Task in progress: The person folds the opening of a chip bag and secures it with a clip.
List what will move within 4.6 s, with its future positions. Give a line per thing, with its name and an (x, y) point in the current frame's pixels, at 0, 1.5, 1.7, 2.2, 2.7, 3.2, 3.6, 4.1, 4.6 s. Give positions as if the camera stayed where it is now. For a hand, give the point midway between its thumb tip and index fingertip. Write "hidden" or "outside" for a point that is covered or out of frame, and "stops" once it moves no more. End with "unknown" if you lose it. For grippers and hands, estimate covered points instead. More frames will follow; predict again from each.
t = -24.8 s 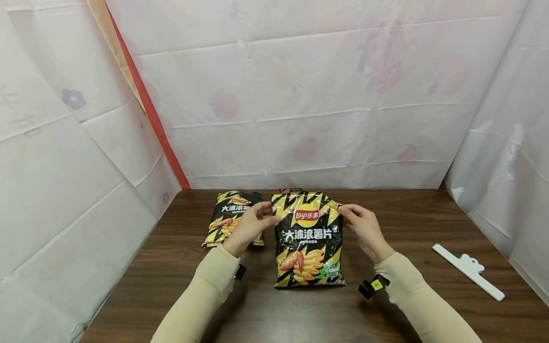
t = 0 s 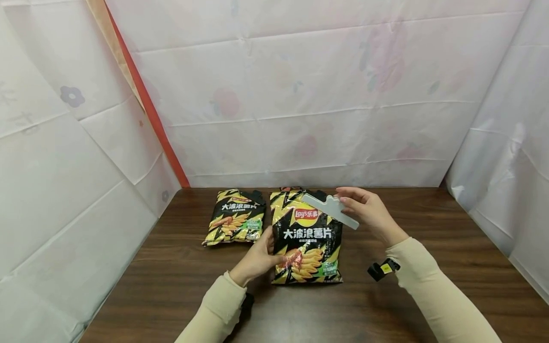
large yellow and black chip bag: (307, 237) (306, 237) (306, 237) (311, 234) (323, 234) (337, 230) (347, 226) (357, 223) (365, 222)
white plastic bag clip: (330, 209) (331, 209) (331, 208) (336, 207) (346, 206) (361, 203) (370, 200) (379, 198) (387, 196)
left hand: (273, 241) (274, 240) (274, 240) (280, 237) (291, 235) (305, 235) (315, 233) (324, 230) (334, 228)
right hand: (332, 194) (324, 241) (323, 243) (328, 238) (339, 237) (354, 233) (364, 229) (375, 223) (385, 219)

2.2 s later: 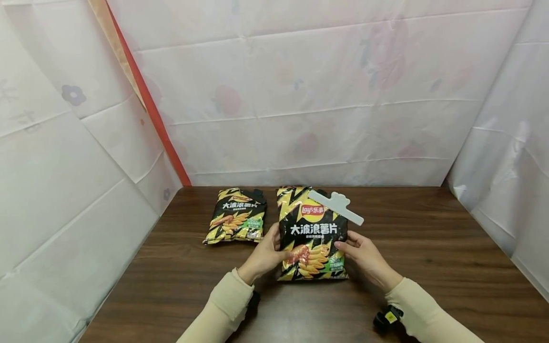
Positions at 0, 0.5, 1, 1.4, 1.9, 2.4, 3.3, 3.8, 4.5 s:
large yellow and black chip bag: (312, 233) (324, 233) (338, 229) (348, 226) (358, 223) (367, 221) (377, 214) stops
white plastic bag clip: (337, 206) (347, 205) (362, 202) (372, 199) (381, 197) (389, 195) (399, 189) (399, 188) (393, 190)
left hand: (281, 236) (292, 234) (306, 234) (315, 232) (325, 229) (335, 227) (347, 232) (351, 234) (352, 234)
right hand: (329, 238) (340, 236) (355, 232) (365, 228) (376, 223) (386, 219) (397, 210) stops

